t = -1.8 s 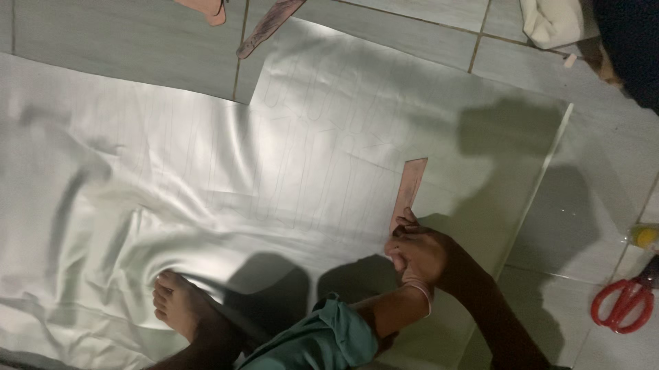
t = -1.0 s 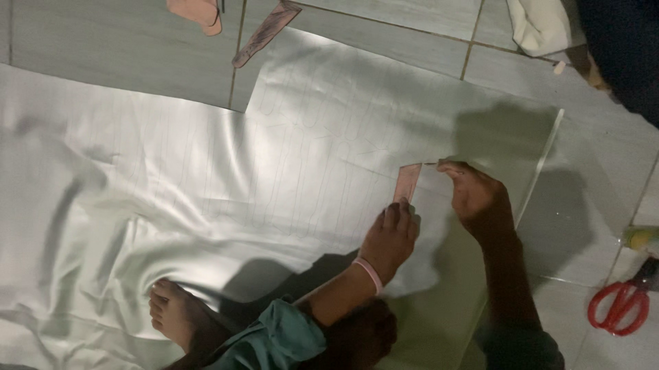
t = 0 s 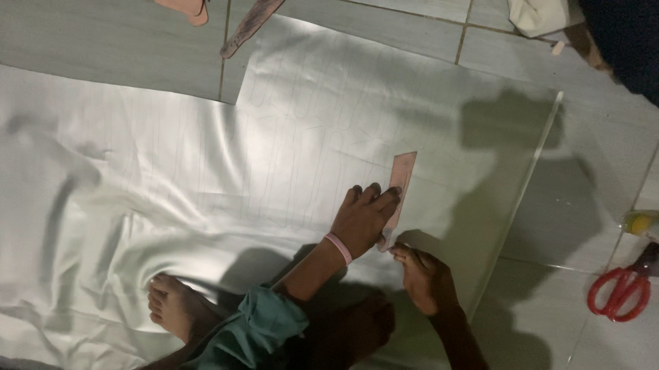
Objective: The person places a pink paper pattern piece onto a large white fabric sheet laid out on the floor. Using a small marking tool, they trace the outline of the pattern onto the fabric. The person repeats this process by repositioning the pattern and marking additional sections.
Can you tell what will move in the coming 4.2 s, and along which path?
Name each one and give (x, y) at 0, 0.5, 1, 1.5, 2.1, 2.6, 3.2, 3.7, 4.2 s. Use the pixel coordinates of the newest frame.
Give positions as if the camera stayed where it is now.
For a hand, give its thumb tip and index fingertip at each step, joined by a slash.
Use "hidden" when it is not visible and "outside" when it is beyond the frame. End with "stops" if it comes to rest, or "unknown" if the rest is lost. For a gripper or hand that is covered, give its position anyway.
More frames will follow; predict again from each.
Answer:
pink paper pattern strip with rounded tip: (396, 197) (396, 198) (396, 198) (374, 178) (425, 221) (417, 207) stops
thin metal marking tool: (394, 249) (391, 242) (395, 235) (439, 248) hidden hidden hidden hidden hidden
left hand: (379, 242)/(395, 200) (382, 245)/(397, 200) (381, 243)/(402, 212) (367, 199)/(358, 173) (408, 226)/(419, 205) (401, 242)/(414, 191) (399, 243)/(413, 193) (402, 244)/(409, 195) (400, 276)/(410, 258)
right hand: (410, 258)/(401, 247) (413, 260)/(406, 247) (414, 249)/(408, 238) (466, 267)/(452, 259) (413, 272)/(437, 242) (408, 261)/(423, 231) (406, 258)/(422, 229) (408, 258)/(423, 229) (406, 259)/(403, 244)

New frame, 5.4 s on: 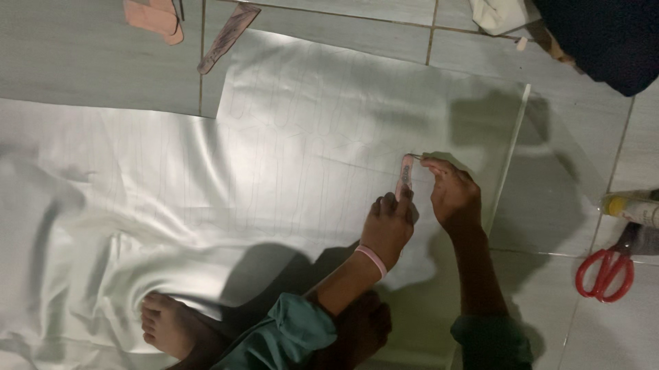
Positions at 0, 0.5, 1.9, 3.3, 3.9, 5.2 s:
pink paper pattern strip with rounded tip: (403, 193) (403, 203) (404, 200) (435, 206) stops
thin metal marking tool: (418, 157) (413, 220) (417, 172) hidden hidden hidden
left hand: (395, 223)/(402, 198) (388, 232)/(395, 204) (389, 234)/(412, 204) (426, 250)/(425, 192) (425, 248)/(431, 191) (416, 299)/(424, 276)
right hand: (434, 169)/(428, 162) (425, 249)/(417, 229) (434, 187)/(429, 175) (425, 265)/(445, 227) (422, 260)/(441, 226) (442, 269)/(432, 252)

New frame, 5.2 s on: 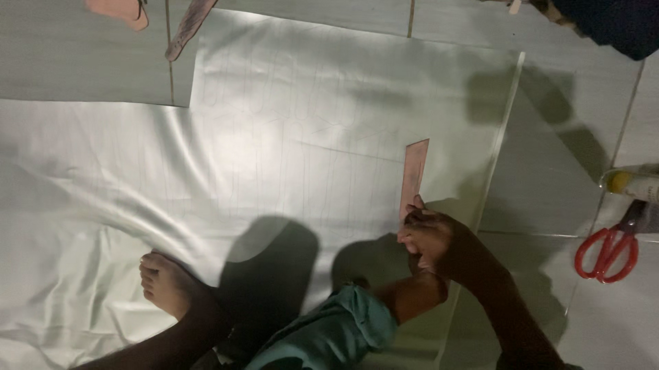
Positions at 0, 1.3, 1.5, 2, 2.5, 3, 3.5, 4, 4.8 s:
pink paper pattern strip with rounded tip: (411, 188) (403, 187) (403, 183) (404, 191) (403, 191) (402, 189) (389, 180) (427, 196) (422, 195)
thin metal marking tool: hidden (406, 145) (430, 141) (404, 261) (407, 240) (404, 234) (426, 231) (450, 247) hidden
left hand: (396, 287)/(406, 264) (408, 226)/(415, 194) (407, 223)/(414, 192) (395, 239)/(402, 192) (396, 242)/(406, 193) (393, 238)/(411, 199) (388, 211)/(389, 189) (419, 215)/(436, 210) (414, 240)/(413, 180)
right hand: (414, 255)/(403, 239) (428, 153)/(417, 147) (452, 151)/(440, 147) (424, 284)/(410, 262) (430, 261)/(419, 248) (423, 247)/(413, 239) (448, 246)/(436, 235) (461, 255)/(461, 245) (419, 247)/(432, 222)

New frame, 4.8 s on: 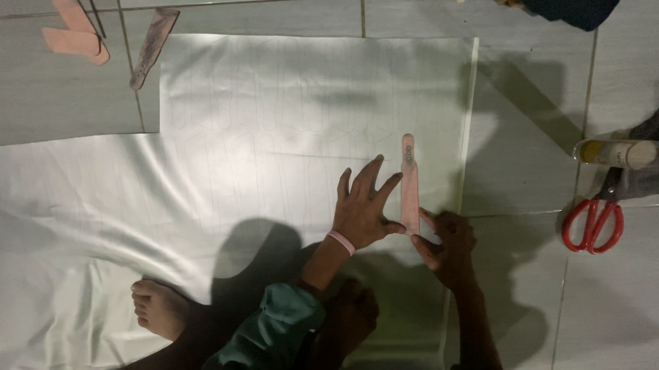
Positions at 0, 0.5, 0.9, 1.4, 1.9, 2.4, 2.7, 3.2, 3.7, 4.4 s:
thin metal marking tool: hidden hidden hidden hidden hidden hidden (414, 140) (423, 142) (420, 249) (420, 163)
left hand: (406, 234)/(398, 175) (401, 228)/(396, 172) (400, 228)/(399, 177) (404, 230)/(400, 177) (415, 242)/(422, 221) (416, 241)/(422, 223) (419, 222)/(419, 191) (409, 216)/(412, 193) (404, 223)/(405, 196) (402, 221)/(406, 193)
right hand: (413, 240)/(423, 214) (413, 242)/(423, 216) (412, 240)/(422, 214) (413, 239)/(422, 215) (451, 218)/(442, 202) (421, 207)/(417, 202) (430, 145)/(424, 144) (442, 154)/(432, 149) (439, 267)/(426, 253) (443, 180)/(432, 170)

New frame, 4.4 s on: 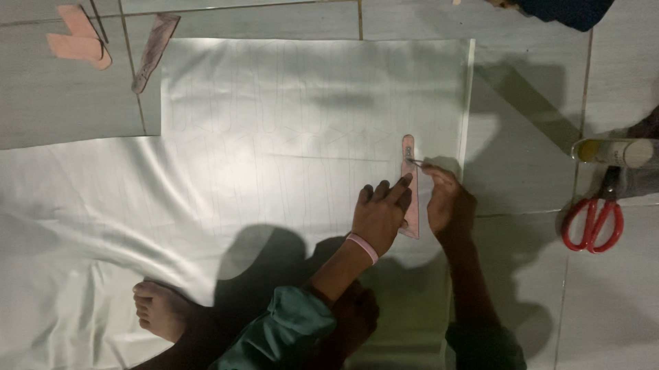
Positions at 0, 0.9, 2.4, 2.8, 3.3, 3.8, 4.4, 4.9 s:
pink paper pattern strip with rounded tip: (410, 189) (379, 175) (426, 182) (425, 181) (422, 182) (421, 181) (421, 172) (427, 159)
thin metal marking tool: (417, 164) (445, 166) hidden hidden hidden hidden hidden (447, 133)
left hand: (400, 222)/(403, 194) (385, 205)/(382, 181) (422, 227)/(411, 170) (421, 226)/(416, 173) (418, 229)/(421, 188) (431, 237)/(431, 214) (435, 221)/(434, 191) (423, 204)/(433, 166)
right hand: (440, 181)/(429, 171) (475, 177)/(460, 173) (423, 236)/(436, 209) (428, 234)/(434, 210) (430, 232)/(436, 210) (429, 239)/(422, 231) (436, 152)/(428, 150) (474, 143)/(460, 140)

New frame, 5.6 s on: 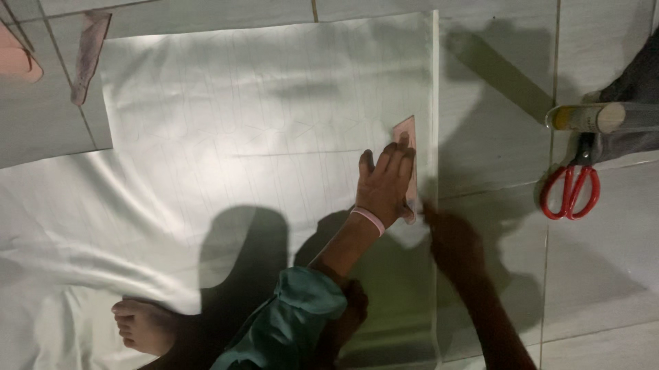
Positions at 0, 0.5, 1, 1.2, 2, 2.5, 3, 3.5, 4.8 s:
pink paper pattern strip with rounded tip: (409, 168) (410, 168) (411, 168) (410, 168) (409, 166) (326, 176) outside outside outside
thin metal marking tool: (424, 210) (417, 227) (432, 213) (418, 216) (421, 202) hidden hidden hidden hidden
left hand: (412, 222)/(409, 149) (414, 221)/(410, 157) (416, 225)/(410, 158) (417, 226)/(410, 157) (416, 223)/(422, 175) (330, 193)/(318, 173) outside outside outside
right hand: (438, 229)/(428, 208) (438, 243)/(427, 231) (449, 236)/(437, 221) (444, 233)/(432, 221) (449, 220)/(437, 206) (378, 257)/(375, 259) (221, 320)/(212, 319) outside outside

